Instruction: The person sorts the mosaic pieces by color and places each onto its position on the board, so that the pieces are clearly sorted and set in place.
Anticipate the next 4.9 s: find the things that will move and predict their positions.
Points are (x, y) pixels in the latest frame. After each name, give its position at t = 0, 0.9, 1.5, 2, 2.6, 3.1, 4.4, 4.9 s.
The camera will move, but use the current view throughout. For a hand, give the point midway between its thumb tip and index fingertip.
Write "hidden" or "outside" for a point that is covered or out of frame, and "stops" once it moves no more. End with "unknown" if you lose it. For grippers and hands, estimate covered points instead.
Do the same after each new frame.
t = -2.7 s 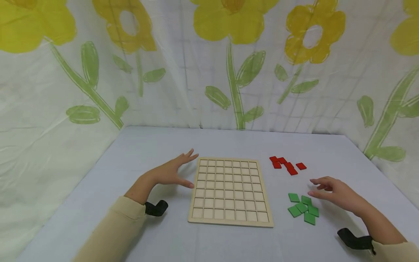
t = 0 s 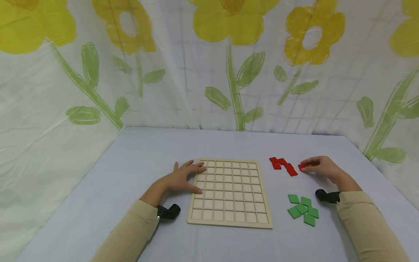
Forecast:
red square mosaic tile: (302, 167) (303, 168) (283, 162) (266, 161) (241, 164) (221, 168) (201, 177) (202, 177)
right hand: (298, 167) (300, 165) (282, 160) (264, 158) (238, 162) (217, 165) (198, 174) (198, 175)

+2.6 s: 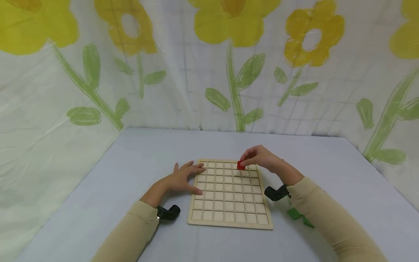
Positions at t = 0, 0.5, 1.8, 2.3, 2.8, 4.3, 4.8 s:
red square mosaic tile: (241, 165) (221, 169) (202, 178) stops
right hand: (238, 163) (217, 166) (198, 174) (198, 175) (201, 172) (261, 158) (276, 159)

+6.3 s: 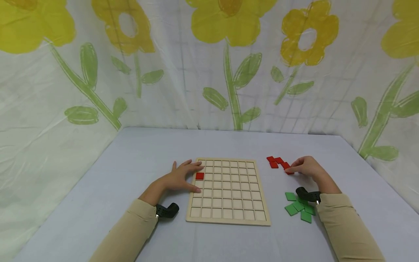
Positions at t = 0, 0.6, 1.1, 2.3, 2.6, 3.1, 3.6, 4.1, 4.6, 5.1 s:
red square mosaic tile: (289, 171) (289, 171) (291, 172) (276, 161) (267, 162) (254, 161) (239, 161) (230, 162) (215, 168) (209, 174)
right hand: (286, 171) (287, 172) (288, 169) (272, 161) (267, 161) (254, 159) (240, 159) (229, 161) (214, 165) (208, 171)

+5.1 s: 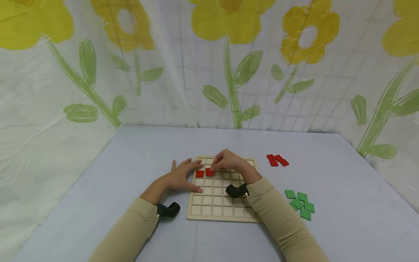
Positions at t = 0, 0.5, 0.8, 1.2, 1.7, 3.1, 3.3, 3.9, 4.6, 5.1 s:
right hand: (208, 169) (208, 172) (208, 172) (212, 170) (226, 166) (262, 154) (265, 155) (277, 155) (282, 160) (281, 162)

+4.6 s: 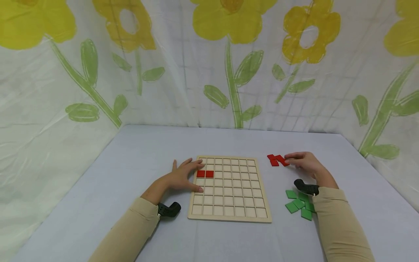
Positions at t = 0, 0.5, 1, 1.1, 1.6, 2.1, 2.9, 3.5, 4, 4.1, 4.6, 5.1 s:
red square mosaic tile: (285, 163) (285, 163) (285, 163) (285, 162) (286, 163) (284, 165) (272, 162) (263, 161) (255, 163) (252, 163) (241, 165) (231, 168)
right hand: (283, 160) (282, 162) (283, 163) (283, 163) (284, 164) (283, 163) (272, 160) (263, 159) (253, 161) (251, 161) (240, 162) (230, 165)

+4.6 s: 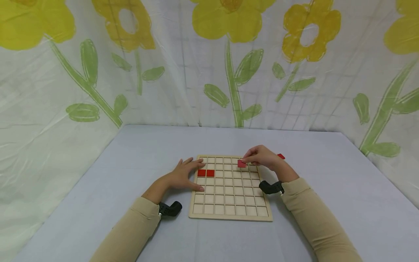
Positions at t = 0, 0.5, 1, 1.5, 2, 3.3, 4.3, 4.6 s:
red square mosaic tile: (242, 164) (232, 167) (223, 170) (219, 172) stops
right hand: (240, 161) (231, 164) (221, 167) (217, 169) (217, 171) (237, 160) (263, 151) (270, 150)

